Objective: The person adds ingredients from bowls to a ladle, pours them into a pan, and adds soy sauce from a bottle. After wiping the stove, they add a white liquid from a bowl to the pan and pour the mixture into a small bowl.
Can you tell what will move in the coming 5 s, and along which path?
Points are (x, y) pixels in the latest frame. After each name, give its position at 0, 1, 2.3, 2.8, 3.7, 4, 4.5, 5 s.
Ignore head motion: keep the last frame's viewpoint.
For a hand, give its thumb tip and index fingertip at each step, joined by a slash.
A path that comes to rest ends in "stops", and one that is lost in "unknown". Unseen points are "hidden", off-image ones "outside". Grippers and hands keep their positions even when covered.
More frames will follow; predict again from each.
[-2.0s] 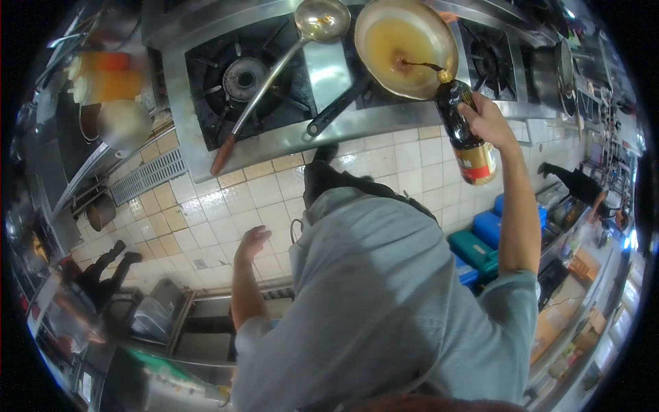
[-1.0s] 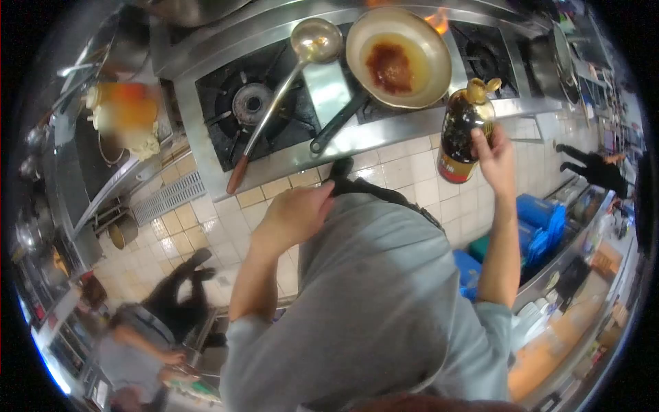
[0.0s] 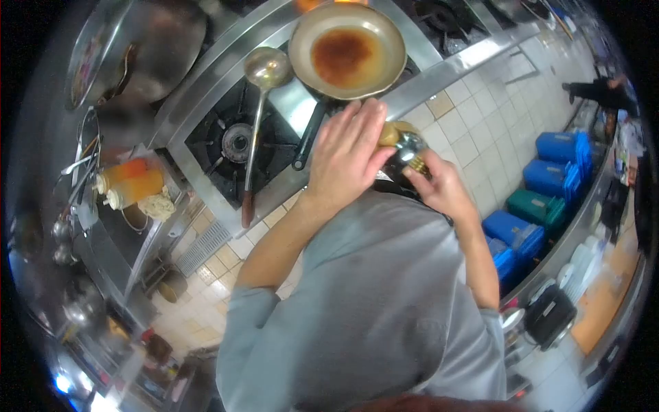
dark soy sauce bottle with gold cap: (406, 150) (423, 146) (498, 312) (520, 338) (524, 375) (518, 376) (508, 377) (501, 372)
left hand: (392, 153)/(384, 109) (412, 149)/(424, 108) (411, 223)/(407, 207) (450, 224)/(445, 208) (463, 282)/(456, 267) (470, 287)/(464, 272) (473, 293)/(469, 278) (472, 296)/(468, 281)
right hand: (411, 169)/(418, 162) (435, 176)/(442, 173) (493, 327)/(496, 321) (513, 349)/(516, 349) (517, 379)/(520, 381) (512, 380)/(514, 382) (508, 378)/(505, 380) (501, 376)/(498, 379)

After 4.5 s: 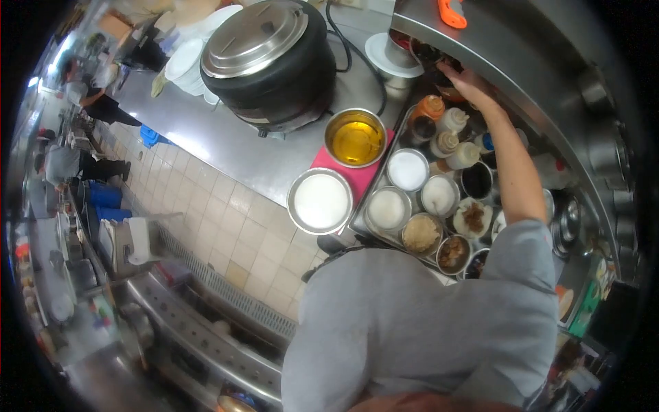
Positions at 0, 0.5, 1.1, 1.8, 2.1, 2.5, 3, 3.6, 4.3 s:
long steel ladle with wooden handle: outside outside outside outside outside outside outside outside (234, 399)
left hand: (304, 337)/(299, 336) (307, 338)/(302, 336) (308, 338)/(302, 337) (306, 350)/(300, 343) (343, 377)/(338, 374) outside outside outside outside
right hand: (439, 65)/(449, 59) (449, 65)/(457, 62) (451, 74)/(459, 70) (435, 93)/(430, 76) (300, 177)/(289, 170) (276, 324)/(269, 320) (287, 400)/(285, 397) outside outside

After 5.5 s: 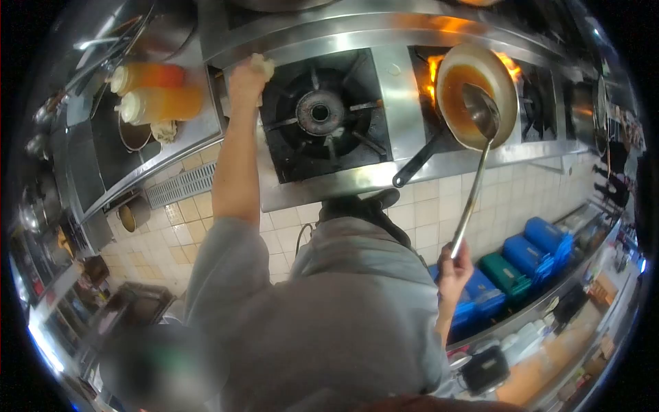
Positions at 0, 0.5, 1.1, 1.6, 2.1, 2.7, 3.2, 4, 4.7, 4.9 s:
long steel ladle with wooden handle: (478, 177) (489, 184) (495, 186) (488, 171) (498, 181) (482, 168) (478, 173) (490, 183) (471, 151) (480, 158)
pale yellow wiping cloth: (257, 70) (390, 47) (404, 177) (269, 189) (249, 88) stops
left hand: (268, 64)/(256, 65) (399, 61)/(402, 46) (391, 192)/(407, 184) (261, 186)/(259, 167) (251, 76)/(250, 60) (407, 172)/(397, 148) (410, 165)/(412, 167) (406, 168)/(406, 161) (288, 214)/(292, 212) (267, 231)/(263, 228)
right hand: (446, 251)/(456, 236) (455, 257)/(465, 243) (469, 253)/(475, 239) (463, 239)/(468, 225) (472, 235)/(479, 222) (474, 218)/(470, 211) (482, 218)/(474, 202) (487, 233)/(480, 221) (469, 192)/(462, 176) (482, 196)/(475, 181)

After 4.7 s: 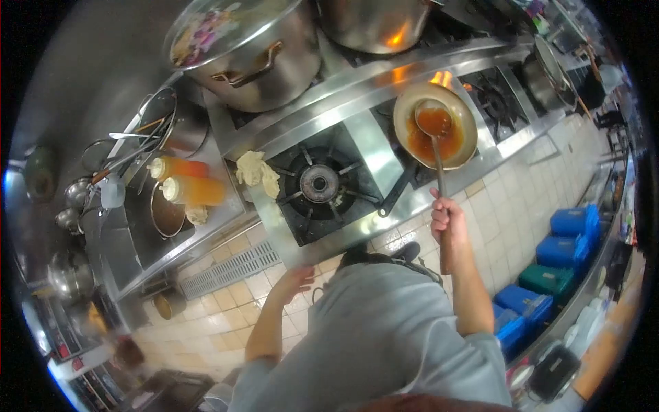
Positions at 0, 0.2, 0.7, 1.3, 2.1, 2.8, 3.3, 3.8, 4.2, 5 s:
long steel ladle with wooden handle: (440, 170) (449, 172) (467, 174) (447, 179) (459, 185) (465, 186) (527, 280) (498, 373) (504, 409) (504, 399)
left hand: (309, 269)/(313, 269) (297, 297)/(294, 296) (299, 289)/(300, 289) (294, 293)/(296, 294) (295, 292)/(297, 292) (307, 281)/(308, 281) (372, 264)/(368, 264) (387, 261)/(382, 260) (426, 265)/(421, 265) (528, 375)/(527, 365)
right hand: (443, 199)/(435, 191) (454, 197)/(446, 189) (463, 216)/(462, 204) (448, 214)/(444, 208) (452, 224)/(450, 210) (465, 249)/(475, 227) (500, 320)/(511, 307) (481, 381)/(485, 373) (492, 405)/(493, 404) (487, 405)/(489, 406)

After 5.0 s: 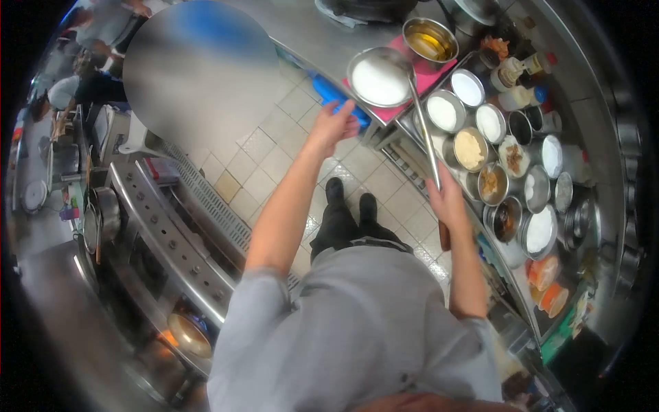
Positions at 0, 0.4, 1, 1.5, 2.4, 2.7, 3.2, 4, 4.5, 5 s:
long steel ladle with wooden handle: (422, 126) (423, 125) (385, 161) (283, 290) (273, 398) (273, 402) (273, 397) (272, 408) stops
steel bowl of white liquid: (380, 78) (383, 80) (306, 142) (264, 319) (286, 396) stops
left hand: (351, 102)/(341, 103) (366, 92)/(363, 82) (290, 174)/(289, 156) (279, 338)/(270, 327) (297, 401)/(296, 398) (295, 404)/(294, 401) stops
right hand: (430, 181)/(438, 161) (421, 191)/(429, 168) (414, 218)/(414, 191) (340, 289)/(324, 278) (279, 393)/(274, 391) (276, 397)/(271, 396) (274, 392)/(269, 391) (279, 401)/(276, 397) (279, 396)/(273, 395) (278, 403)/(277, 398)

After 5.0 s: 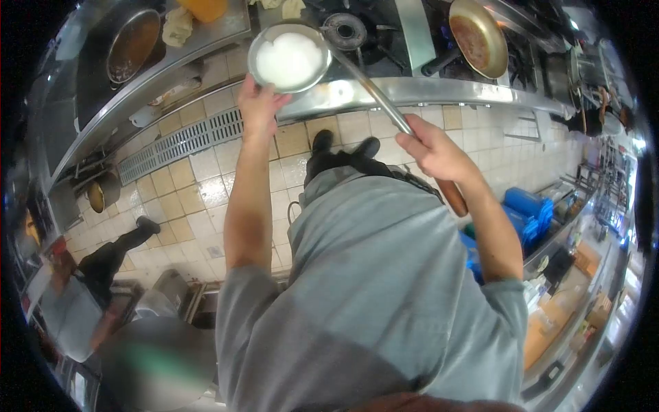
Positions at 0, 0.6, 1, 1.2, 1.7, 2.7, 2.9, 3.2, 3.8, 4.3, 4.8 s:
long steel ladle with wooden handle: (369, 87) (360, 86) (365, 87) (362, 81) (407, 77) (499, 195) (490, 187) (484, 182) (479, 177) (485, 187) (490, 196)
left hand: (273, 83)/(260, 70) (271, 86)/(259, 75) (271, 85)/(258, 77) (255, 104)/(246, 101) (301, 166)/(299, 166) (461, 111)/(453, 112) (466, 104)/(461, 108) (470, 105)/(468, 108) (470, 107)/(468, 108) (470, 106)/(469, 108) (460, 138)/(452, 139)
right hand: (399, 142)/(398, 138) (394, 136)/(392, 114) (407, 153)/(400, 141) (416, 157)/(408, 135) (442, 156)/(425, 143) (489, 220)/(485, 217) (484, 208)/(479, 206) (479, 201)/(473, 200) (472, 195)/(469, 193) unknown

